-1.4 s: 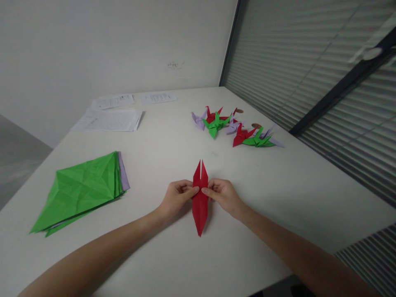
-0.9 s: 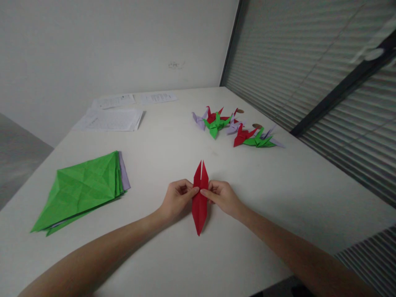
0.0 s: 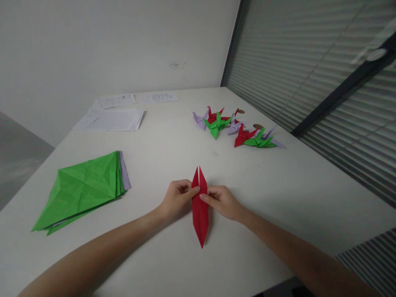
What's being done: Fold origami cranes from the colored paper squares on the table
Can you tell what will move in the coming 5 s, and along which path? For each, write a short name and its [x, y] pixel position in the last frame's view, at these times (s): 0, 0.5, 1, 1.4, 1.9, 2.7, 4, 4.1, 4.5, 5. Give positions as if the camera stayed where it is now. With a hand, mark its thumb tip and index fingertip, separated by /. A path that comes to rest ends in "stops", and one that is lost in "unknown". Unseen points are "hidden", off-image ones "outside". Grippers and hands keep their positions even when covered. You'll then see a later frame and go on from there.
red origami paper crane: [200, 204] [202, 206] [204, 206] [204, 200] [200, 193] [202, 193] [199, 189] [199, 189] [201, 178] [200, 179]
left hand: [202, 188]/[197, 193] [204, 190]/[201, 195] [205, 195]/[203, 189] [202, 192]/[204, 188] [197, 186]/[200, 183] [201, 189]/[201, 187] [198, 184]/[191, 174] [197, 183]/[193, 181] [202, 193]/[202, 186] [202, 190]/[194, 170]
right hand: [199, 196]/[204, 204] [197, 202]/[198, 205] [199, 198]/[199, 202] [201, 189]/[196, 193] [207, 192]/[202, 186] [204, 187]/[206, 189] [209, 189]/[198, 189] [208, 189]/[198, 188] [208, 189]/[204, 188] [204, 186]/[210, 175]

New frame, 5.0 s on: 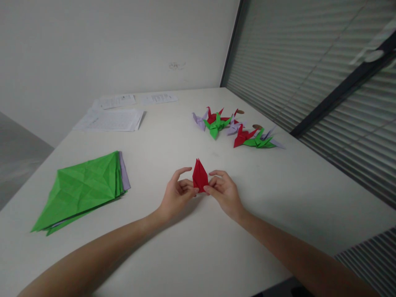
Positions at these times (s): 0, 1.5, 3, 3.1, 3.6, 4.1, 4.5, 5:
red origami paper crane: [200, 179] [200, 181] [199, 184] [200, 184] [199, 187] [199, 186] [198, 187] [198, 182]
left hand: [202, 190]/[193, 170] [203, 194]/[200, 194] [199, 193]/[197, 169] [199, 193]/[197, 169] [200, 187]/[195, 170] [201, 187]/[198, 177] [203, 189]/[200, 192] [204, 189]/[203, 193]
right hand: [204, 186]/[209, 175] [203, 189]/[206, 182] [201, 189]/[201, 187] [202, 190]/[202, 186] [201, 192]/[200, 176] [197, 195]/[202, 198] [196, 200]/[202, 201] [198, 196]/[201, 196]

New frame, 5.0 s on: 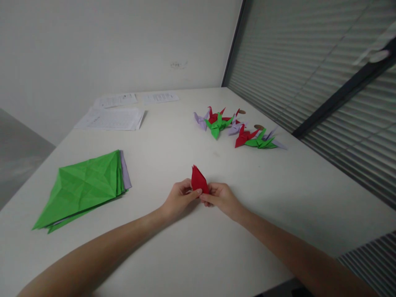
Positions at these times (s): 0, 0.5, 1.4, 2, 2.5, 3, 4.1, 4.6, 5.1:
red origami paper crane: [199, 182] [199, 182] [201, 182] [202, 188] [201, 188] [200, 186] [201, 187] [201, 188] [200, 191]
left hand: [205, 189]/[204, 193] [203, 190]/[191, 168] [202, 189]/[196, 176] [202, 189]/[200, 187] [202, 190]/[197, 182] [202, 192]/[201, 189] [198, 187]/[197, 187] [202, 189]/[199, 183] [204, 193]/[197, 179]
right hand: [199, 196]/[202, 196] [205, 188]/[205, 178] [206, 190]/[204, 185] [208, 185]/[202, 187] [204, 189]/[207, 172] [204, 192]/[202, 183] [206, 188]/[205, 188] [206, 187]/[208, 179] [203, 191]/[203, 177]

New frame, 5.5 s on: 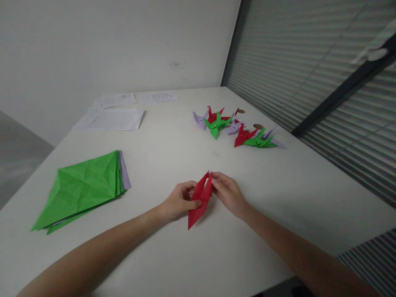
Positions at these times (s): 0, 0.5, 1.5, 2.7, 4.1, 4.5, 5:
red origami paper crane: [200, 199] [199, 206] [192, 211] [191, 210] [210, 184] [211, 184] [214, 179]
left hand: [205, 205]/[205, 193] [207, 209]/[206, 196] [205, 189]/[200, 195] [202, 188]/[200, 193] [214, 187]/[211, 192] [215, 188]/[214, 194] [211, 183]/[210, 194]
right hand: [211, 180]/[206, 179] [211, 187]/[215, 186] [206, 191]/[206, 192] [199, 198]/[202, 203] [210, 181]/[209, 180] [213, 176]/[216, 184] [218, 169]/[219, 177]

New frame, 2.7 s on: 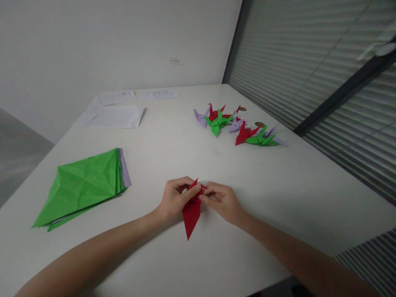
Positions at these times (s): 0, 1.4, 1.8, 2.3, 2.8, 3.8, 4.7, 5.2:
red origami paper crane: [192, 208] [211, 182] [212, 182] [215, 178] [215, 176] [215, 181] stops
left hand: [203, 186]/[201, 191] [215, 185]/[211, 191] [216, 186]/[214, 192] [212, 181]/[211, 193] [211, 180]/[208, 191] [213, 184]/[209, 192] stops
right hand: [200, 196]/[203, 202] [211, 179]/[210, 178] [214, 175]/[217, 182] [219, 167]/[220, 175] [222, 165]/[220, 172] [217, 171]/[213, 175] [219, 170]/[216, 174] [219, 170]/[216, 173]

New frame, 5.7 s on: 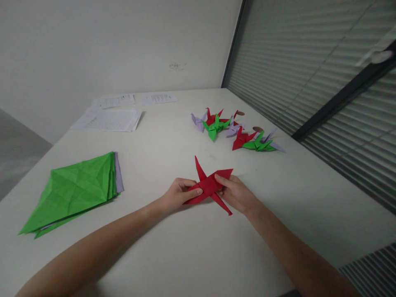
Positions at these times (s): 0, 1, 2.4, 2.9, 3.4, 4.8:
red origami paper crane: [209, 186] [213, 169] [212, 168] [229, 161] [223, 152] [224, 138]
left hand: [205, 191]/[203, 197] [187, 171]/[180, 165] [191, 172]/[190, 173] [192, 174]/[190, 179] [196, 179]/[193, 184] [198, 183]/[197, 187]
right hand: [213, 176]/[214, 179] [223, 166]/[222, 166] [225, 165]/[226, 166] [238, 156]/[243, 158] [232, 149]/[236, 150] [207, 154]/[208, 151]

